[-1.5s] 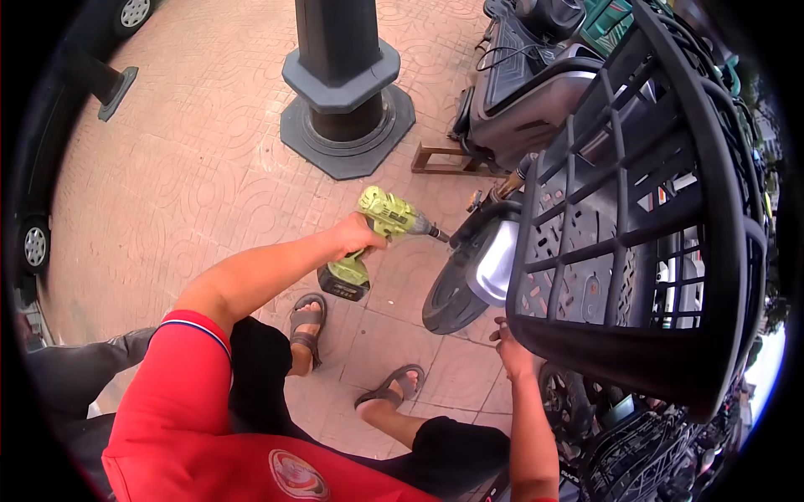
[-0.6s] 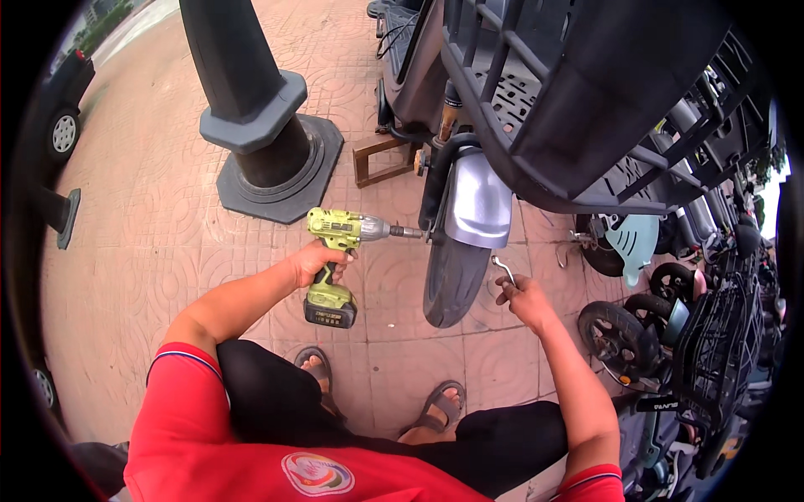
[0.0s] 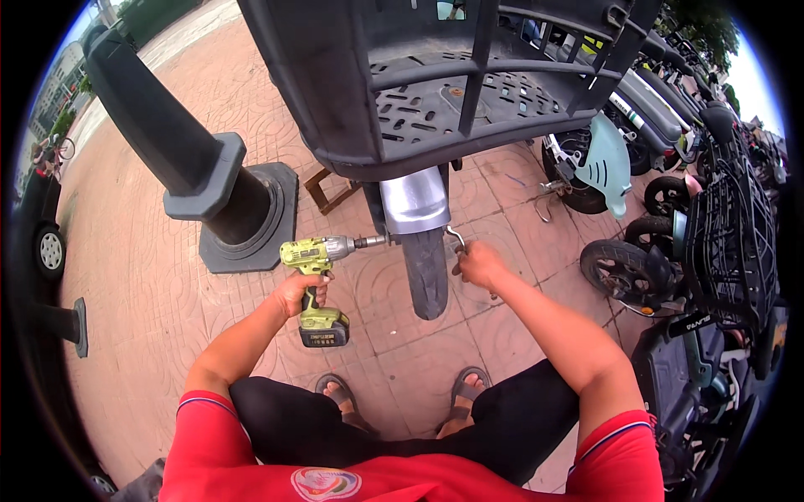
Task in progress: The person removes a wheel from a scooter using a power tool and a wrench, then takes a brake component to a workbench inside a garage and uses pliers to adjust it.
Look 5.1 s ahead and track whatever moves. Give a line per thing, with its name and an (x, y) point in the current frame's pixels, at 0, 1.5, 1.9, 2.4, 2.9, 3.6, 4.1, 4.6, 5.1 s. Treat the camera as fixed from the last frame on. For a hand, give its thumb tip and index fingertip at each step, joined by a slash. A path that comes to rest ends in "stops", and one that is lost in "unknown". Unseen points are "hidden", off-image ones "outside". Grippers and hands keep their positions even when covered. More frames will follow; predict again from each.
green cordless impact wrench: (314, 264) (320, 264) (319, 265) (318, 267) (318, 268) (316, 267) (316, 267) (309, 278) (285, 321)
left hand: (327, 280)/(329, 279) (338, 278)/(345, 268) (336, 280)/(336, 277) (339, 280)/(336, 279) (338, 283)/(333, 282) (336, 283)/(332, 282) (334, 283)/(331, 283) (329, 289)/(327, 290) (299, 328)/(296, 330)

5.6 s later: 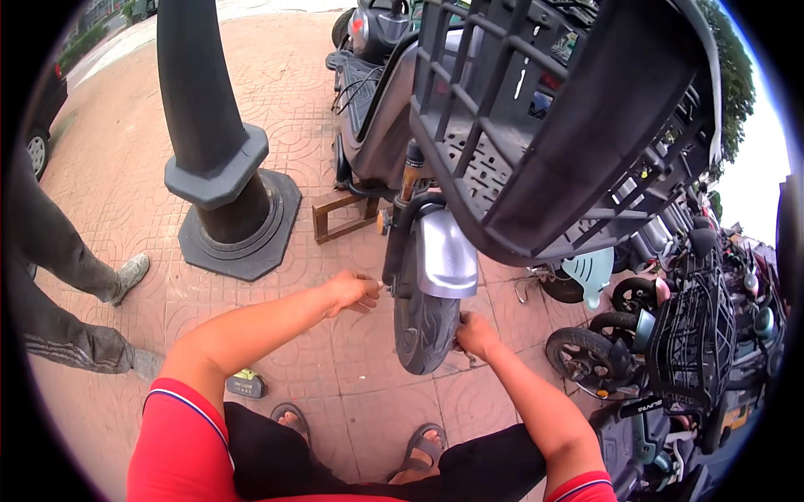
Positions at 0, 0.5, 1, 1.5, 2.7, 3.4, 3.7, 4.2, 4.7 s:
silver ring wrench: hidden (454, 332) (463, 324) (514, 310) (368, 288) (344, 274) (381, 288) (458, 384) (443, 416)
black scooter wheel: (423, 314) (423, 314) (423, 314) (423, 314) (411, 312) (393, 315) (418, 318) (405, 314) (408, 307)
left hand: (380, 284)/(378, 289) (385, 287)/(387, 288) (387, 285)/(382, 285) (341, 353)/(341, 352) (462, 362)/(443, 313) (443, 351)/(436, 326) (448, 356)/(436, 342) (421, 333)/(417, 305) (398, 308)/(398, 290)
right hand: (453, 323)/(450, 331) (447, 338)/(451, 345) (464, 335)/(464, 335) (510, 323)/(503, 331) (399, 285)/(400, 280) (380, 277)/(383, 275) (402, 294)/(404, 294) (476, 391)/(487, 391) (448, 325)/(444, 337)

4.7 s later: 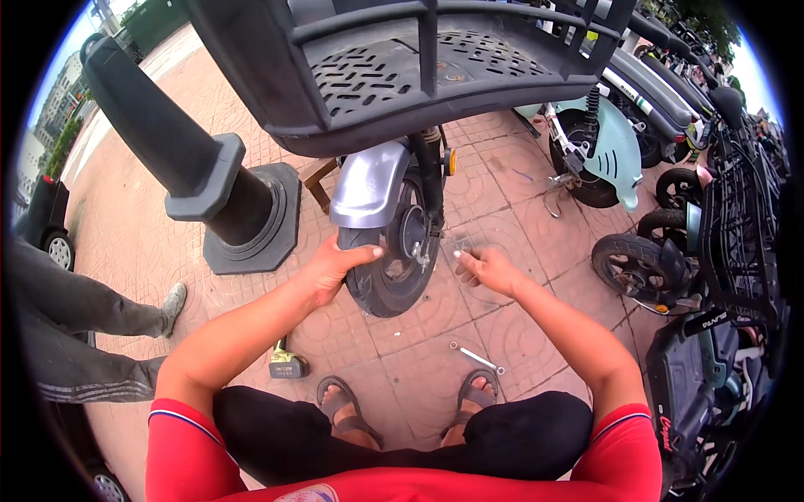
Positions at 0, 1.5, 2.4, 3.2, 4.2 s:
black scooter wheel: (392, 248) (412, 265) (458, 299) (569, 340) (576, 335)
left hand: (377, 252)/(378, 233) (401, 267)/(394, 258) (413, 358)/(419, 321) (320, 241)/(322, 234) (394, 313)/(399, 307)
right hand: (456, 258)/(458, 272) (485, 317)/(485, 321) (471, 312)/(487, 272) (596, 358)/(625, 330) (605, 352)/(633, 328)

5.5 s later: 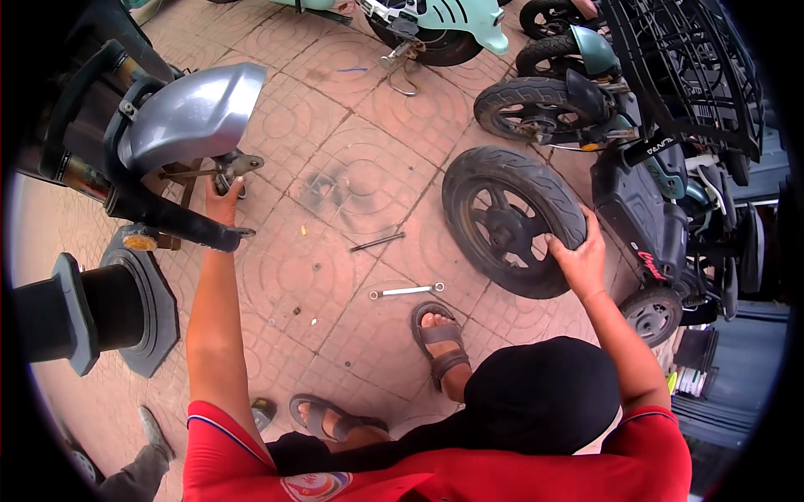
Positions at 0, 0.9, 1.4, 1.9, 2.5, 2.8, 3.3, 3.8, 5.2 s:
black scooter wheel: (510, 223) (506, 226) (501, 226) (512, 224) (505, 226) (509, 229) (503, 229) (501, 222) (468, 215)
round drum brake plate: (227, 179) (341, 209) (336, 218) (321, 208) (306, 201) (301, 196) (268, 191) (262, 191) (326, 187)
left hand: (239, 178)/(224, 165) (299, 210)/(320, 195) (303, 218)/(321, 203) (295, 213)/(303, 197) (288, 207)/(293, 191) (287, 204)/(289, 192) (267, 198)/(258, 187) (260, 195)/(246, 184) (311, 210)/(307, 189)
right hand: (552, 237)/(577, 204) (545, 238)/(570, 205) (538, 235)/(564, 201) (545, 219)/(571, 195) (535, 238)/(557, 204) (547, 244)/(567, 215) (534, 243)/(558, 210) (537, 228)/(557, 195) (468, 199)/(490, 154)

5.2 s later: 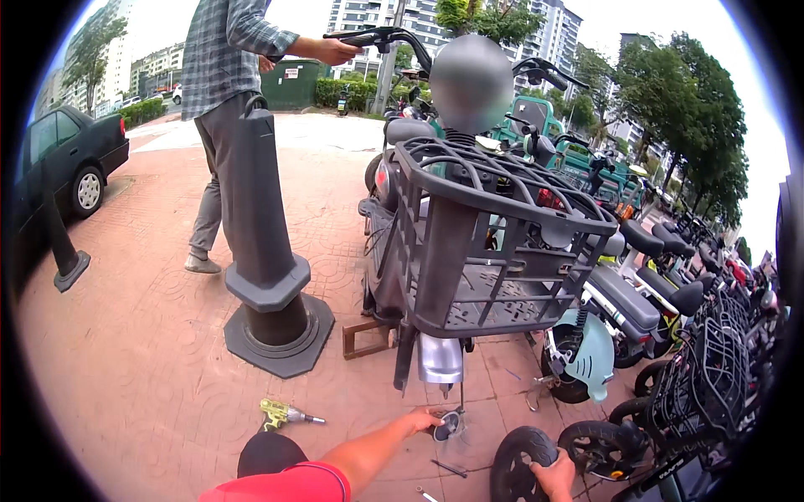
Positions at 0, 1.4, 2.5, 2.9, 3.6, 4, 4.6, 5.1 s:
black scooter wheel: (524, 472) (520, 476) (532, 475) (538, 480) (528, 475) (534, 478) (528, 471) (529, 467)
round drum brake plate: (447, 425) (429, 402) (444, 404) (443, 405) (442, 406) (441, 407) (463, 424) (444, 404)
left hand: (446, 424)/(452, 414) (435, 412)/(435, 399) (438, 408)/(437, 394) (443, 404)/(440, 392) (433, 397)/(431, 386) (436, 407)/(435, 396) (448, 419)/(455, 416) (437, 406)/(436, 396)
right hand: (531, 461)/(556, 450) (527, 480)/(553, 464) (543, 477)/(567, 460) (551, 477)/(574, 461) (539, 474)/(565, 458) (545, 476)/(569, 460) (539, 470)/(561, 455) (537, 460)/(559, 444)

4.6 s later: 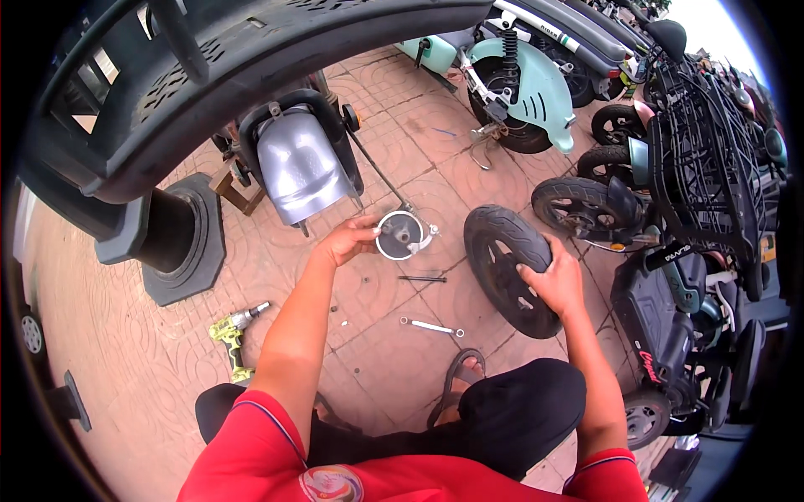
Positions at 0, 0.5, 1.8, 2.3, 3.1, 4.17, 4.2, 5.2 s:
black scooter wheel: (513, 271) (511, 266) (465, 249) (481, 254) (506, 275) (526, 288) (529, 287) (528, 298)
round drum brake plate: (400, 235) (367, 214) (338, 185) stops
left hand: (381, 229)/(390, 219) (362, 217)/(358, 203) (459, 255)/(443, 219) (445, 265)/(440, 212) (468, 285)/(487, 235) (495, 307)/(496, 260) (501, 314)/(505, 264) (505, 333)/(494, 331)
right hand: (526, 268)/(545, 239) (518, 255)/(537, 223) (522, 270)/(522, 265) (517, 293)/(530, 287) (559, 237)/(551, 234) (580, 262)/(563, 265) (585, 264)/(571, 266) (555, 266)/(573, 248)

